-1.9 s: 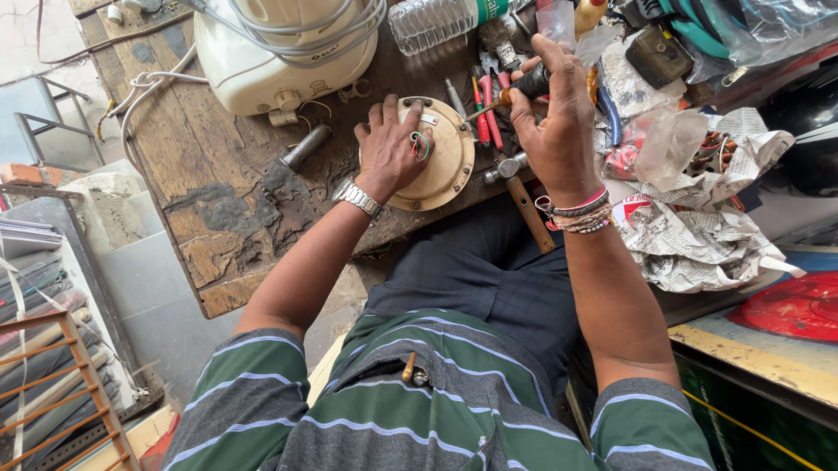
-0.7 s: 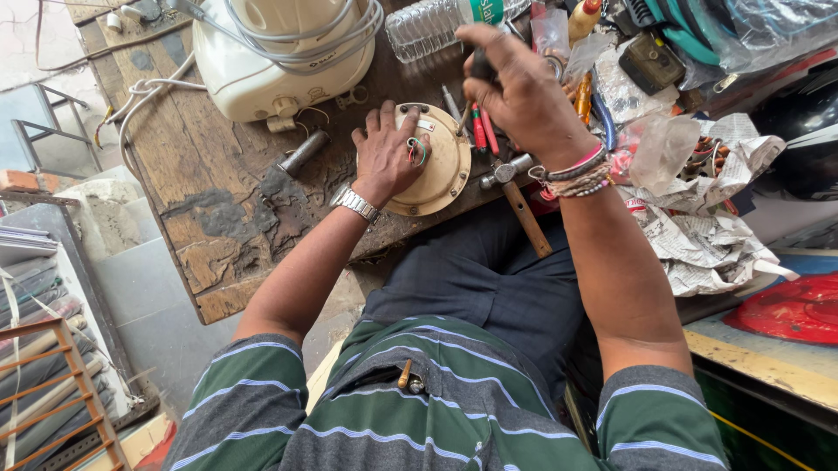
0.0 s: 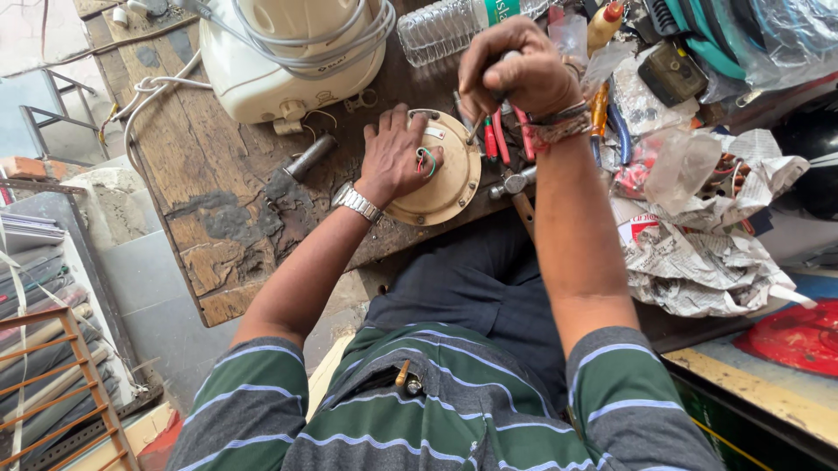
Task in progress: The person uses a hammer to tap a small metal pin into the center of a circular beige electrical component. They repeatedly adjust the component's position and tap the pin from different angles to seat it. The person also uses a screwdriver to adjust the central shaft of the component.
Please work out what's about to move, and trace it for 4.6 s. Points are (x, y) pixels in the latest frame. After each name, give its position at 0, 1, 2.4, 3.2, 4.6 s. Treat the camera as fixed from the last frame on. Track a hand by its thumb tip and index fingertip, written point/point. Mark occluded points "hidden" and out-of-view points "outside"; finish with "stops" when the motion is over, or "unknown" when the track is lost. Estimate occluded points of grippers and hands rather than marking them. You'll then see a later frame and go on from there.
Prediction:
screwdriver with black and amber handle: (490, 98) (524, 134) (499, 105) (494, 100) (503, 140)
left hand: (437, 154)/(422, 117) (439, 158)/(423, 98) (432, 159)/(426, 117) (427, 166)/(418, 118) (430, 152)/(420, 107)
right hand: (493, 72)/(474, 81) (553, 91)/(543, 102) (518, 56)/(509, 72) (487, 93)/(483, 98) (495, 123)/(489, 132)

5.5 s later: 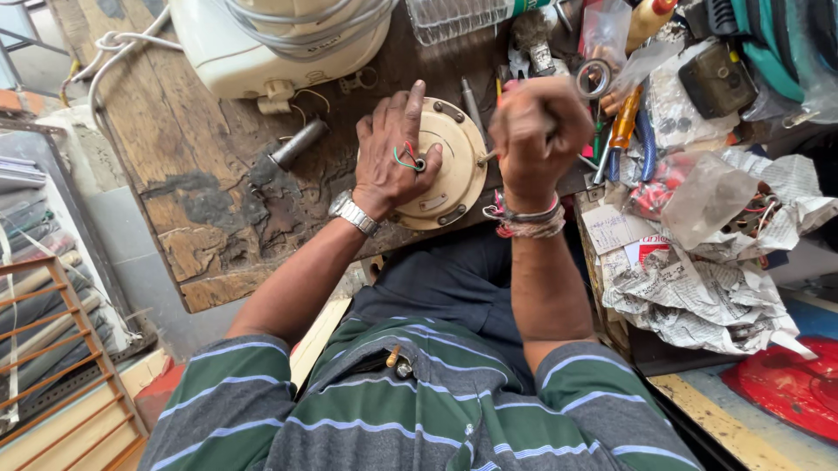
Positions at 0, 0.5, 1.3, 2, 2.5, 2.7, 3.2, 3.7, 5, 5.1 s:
round beige fan motor housing: (427, 162) (426, 165) (425, 168) (417, 167) (414, 184) (419, 161) (418, 167) (422, 160) (426, 151) (422, 157)
screwdriver with black and amber handle: (517, 144) (555, 332) (575, 168) (560, 211) stops
ball-peen hammer with wooden handle: (530, 348) (530, 348) (530, 348) (530, 348) (530, 348) (526, 289) (463, 354) (460, 327) (470, 268) (487, 265)
left hand: (438, 152)/(415, 84) (436, 147)/(422, 97) (440, 157)/(423, 110) (428, 129)/(421, 165) (400, 169)/(420, 123) (422, 197)/(393, 116) (427, 206)/(400, 114) (445, 191)/(399, 117) (435, 200)/(386, 113) (443, 202)/(382, 125)
right hand: (520, 96)/(515, 107) (565, 141)/(592, 134) (553, 152)/(561, 115) (400, 215)/(437, 146) (487, 227)/(518, 192) (518, 237)/(540, 205) (459, 252)/(472, 223) (457, 234)/(475, 205) (463, 236)/(479, 216) (468, 230)/(485, 209)

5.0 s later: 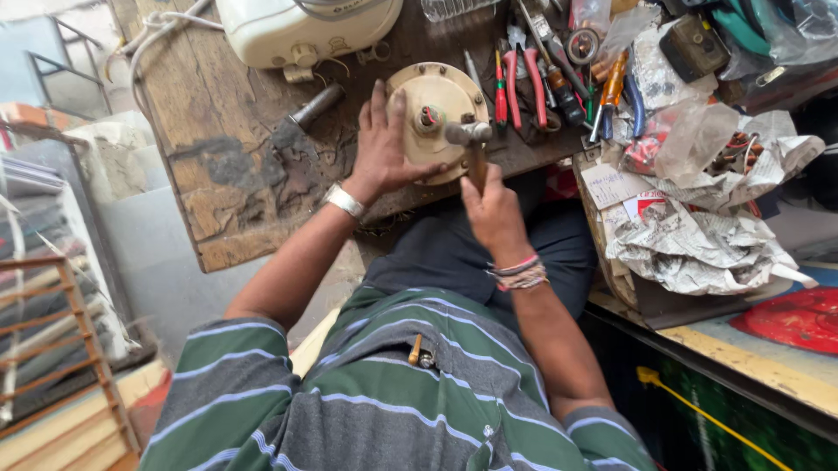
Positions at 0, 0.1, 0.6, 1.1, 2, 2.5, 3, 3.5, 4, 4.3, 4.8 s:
round beige fan motor housing: (431, 123) (428, 124) (424, 131) (427, 133) (429, 132) (429, 134) (432, 134) (426, 140) (422, 141) (424, 141) (425, 131)
ball-peen hammer with wooden handle: (475, 165) (489, 165) (515, 176) (484, 187) (529, 192) (529, 192) (529, 192) (529, 192) (529, 192) (529, 192) (521, 184)
left hand: (440, 168)/(396, 90) (447, 167)/(393, 95) (436, 176)/(396, 92) (439, 180)/(398, 97) (424, 124)/(434, 103) (419, 86)/(448, 118) (437, 141)/(436, 106) (456, 103)/(452, 120) (439, 97)/(439, 131) (442, 98)/(440, 132) (444, 77)/(442, 113)
right hand: (467, 186)/(481, 169) (471, 179)/(486, 162) (494, 198)/(509, 179) (461, 200)/(481, 179) (448, 208)/(454, 174) (426, 210)/(424, 163) (437, 199)/(427, 164) (407, 199)/(442, 145) (403, 196)/(441, 136) (414, 203)/(446, 137) (518, 203)/(533, 181)

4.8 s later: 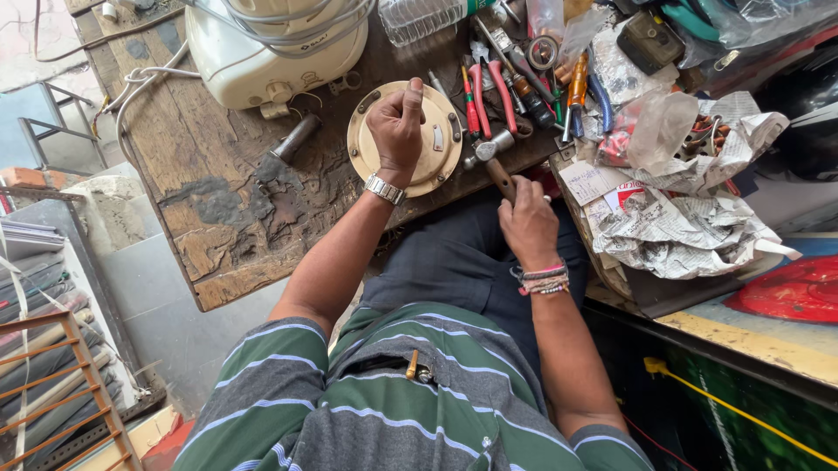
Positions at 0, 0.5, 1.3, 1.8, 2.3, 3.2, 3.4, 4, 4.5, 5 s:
ball-peen hammer with wooden handle: (504, 181) (518, 234) (483, 188) (521, 146) (480, 203) (508, 171) (513, 185) (513, 185) (516, 178) (549, 196)
left hand: (417, 85)/(420, 119) (401, 80)/(416, 116) (409, 89)/(415, 122) (406, 87)/(408, 125) (385, 82)/(397, 120) (394, 93)/(398, 122) (394, 96)/(397, 125) (407, 127)/(413, 111) (426, 161)/(382, 101) (415, 134)/(401, 100)
right hand: (504, 200)/(517, 177) (502, 223)/(491, 232) (457, 199)/(460, 197) (506, 155)/(498, 159) (489, 206)/(470, 220) (482, 201)/(518, 162) (384, 218)/(416, 152) (399, 209)/(406, 142) (513, 201)/(528, 169) (552, 204)/(536, 193)

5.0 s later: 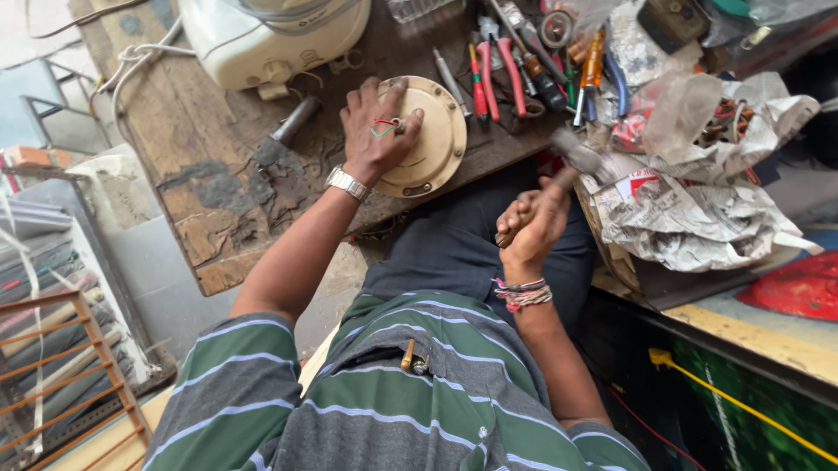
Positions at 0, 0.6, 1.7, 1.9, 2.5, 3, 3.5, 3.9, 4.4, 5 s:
ball-peen hammer with wooden handle: (557, 186) (504, 187) (519, 170) stops
left hand: (417, 119)/(403, 83) (417, 116)/(399, 82) (416, 159)/(396, 87) (420, 165)/(398, 93) (425, 160)/(400, 91) (412, 156)/(403, 91) (431, 153)/(406, 85) (433, 152)/(407, 86) (430, 157)/(408, 90) (425, 149)/(400, 84)
right hand: (559, 194)/(543, 182) (499, 188)/(491, 193) (361, 106)/(381, 129) (358, 119)/(377, 130) (358, 129)/(378, 138) (358, 108)/(377, 125) (582, 329)/(579, 360) (673, 350)/(684, 381) (660, 425)/(659, 410) (657, 355)/(637, 335)

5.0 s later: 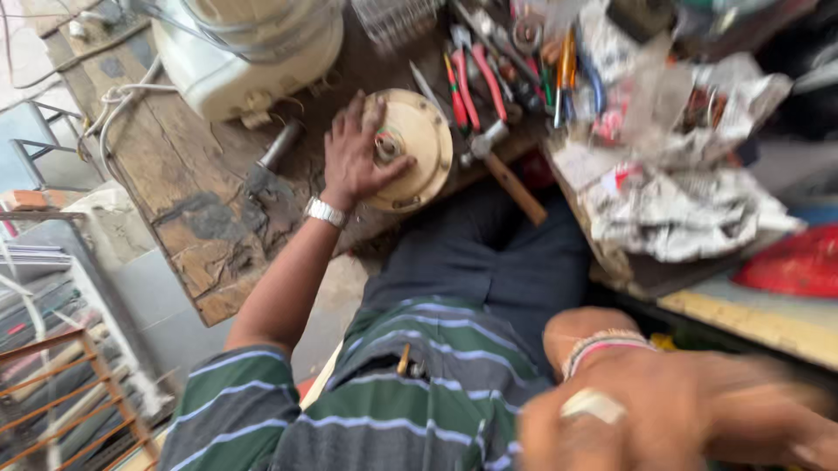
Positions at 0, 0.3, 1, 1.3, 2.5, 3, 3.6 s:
screwdriver with black and amber handle: (511, 72) (511, 72) (522, 79) (500, 81) (446, 78) (443, 78) (455, 86)
left hand: (410, 162)/(381, 100) (418, 165)/(387, 107) (419, 150)/(402, 97) (424, 146)/(402, 93) (424, 141)/(402, 94) (420, 142)/(403, 96) (419, 138)/(409, 98)
right hand: (633, 360)/(614, 341) (623, 100)/(616, 89) (525, 84)/(546, 57) (496, 72)/(530, 30) (459, 10)/(444, 27) (444, 31)/(442, 52) (438, 68)/(435, 72)

